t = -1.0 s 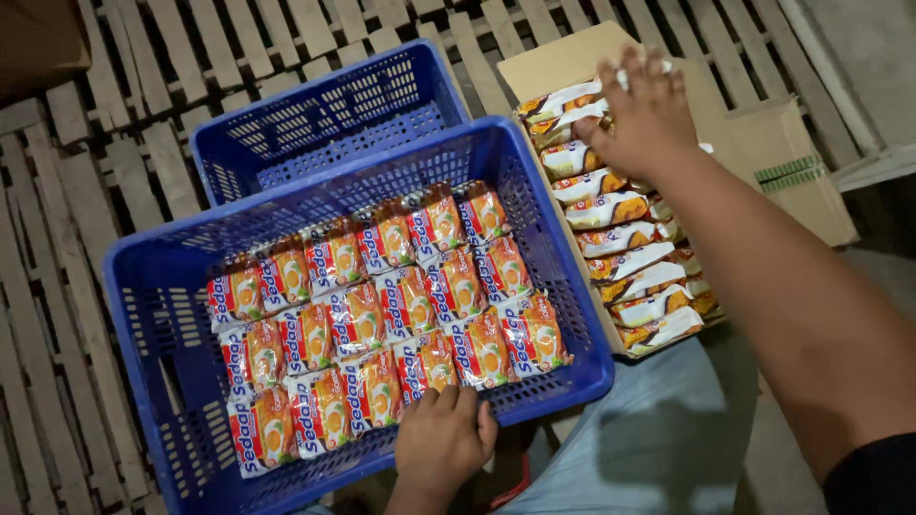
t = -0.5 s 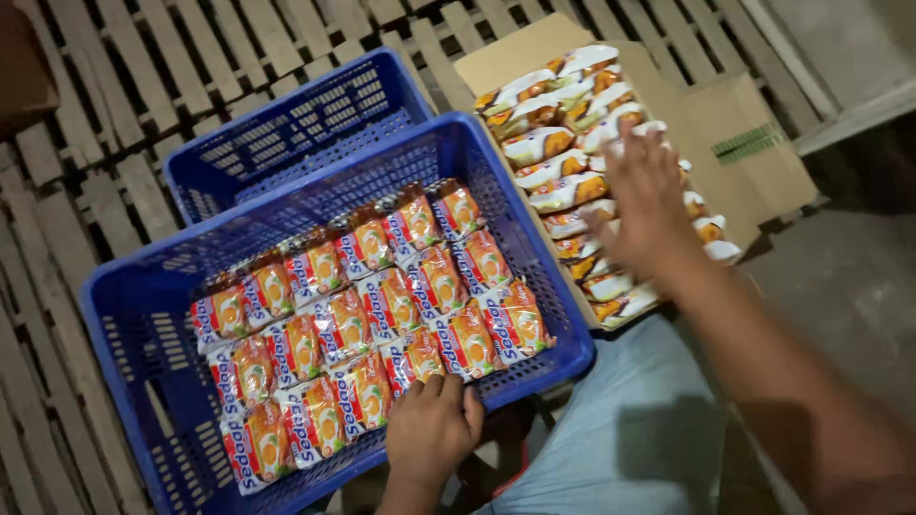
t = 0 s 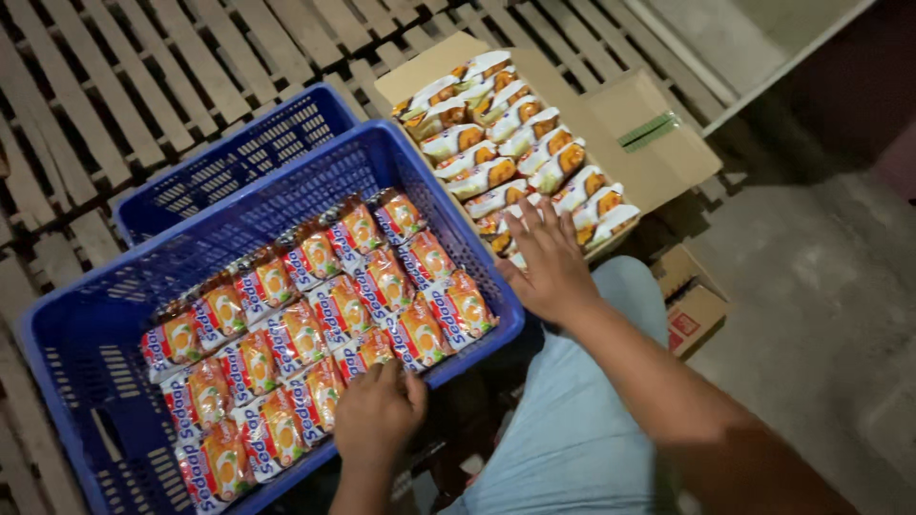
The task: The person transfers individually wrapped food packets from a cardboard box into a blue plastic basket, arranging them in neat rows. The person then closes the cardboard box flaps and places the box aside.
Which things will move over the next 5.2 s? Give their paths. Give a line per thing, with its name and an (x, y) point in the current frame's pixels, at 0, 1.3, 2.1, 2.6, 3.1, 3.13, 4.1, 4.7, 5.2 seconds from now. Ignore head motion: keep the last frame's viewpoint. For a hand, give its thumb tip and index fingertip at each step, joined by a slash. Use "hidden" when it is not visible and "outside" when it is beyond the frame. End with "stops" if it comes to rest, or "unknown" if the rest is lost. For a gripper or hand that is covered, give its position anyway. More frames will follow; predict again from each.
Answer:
cardboard box of noodle packets: (512, 162) (503, 157) (544, 142) (545, 150) (550, 143) (551, 141) (579, 132) (570, 146) (568, 136)
left hand: (410, 382)/(400, 388) (404, 387)/(403, 379) (402, 376)/(408, 383) (418, 108)/(386, 103) (399, 101)/(390, 98) (403, 97)/(393, 94) (513, 115)/(472, 114) (479, 141)/(454, 143) (470, 59)/(467, 127)
right hand: (501, 270)/(507, 222) (561, 241)/(558, 253) (644, 192)/(648, 186) (645, 198)/(651, 188) (646, 195)/(652, 182) (645, 195)/(652, 182) (659, 171)/(664, 174) (651, 263)/(673, 188) (640, 199)/(682, 185)

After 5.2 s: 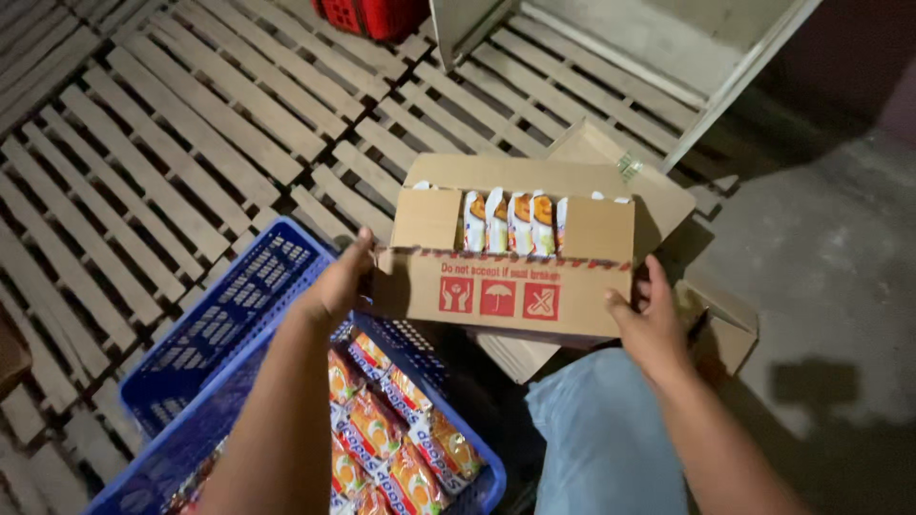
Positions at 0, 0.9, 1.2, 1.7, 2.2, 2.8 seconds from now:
cardboard box of noodle packets: (510, 255) (516, 284) (515, 289) (512, 298) (513, 304) (522, 323)
left hand: (378, 228)/(403, 277) (419, 278)/(370, 259) (491, 343)/(439, 338) (500, 333)/(452, 332) (502, 340)/(480, 314) (478, 407)/(446, 345)
right hand: (605, 301)/(650, 267) (627, 310)/(628, 305) (720, 242)/(675, 239) (584, 323)/(579, 243) (582, 329)/(555, 276) (634, 393)/(611, 303)

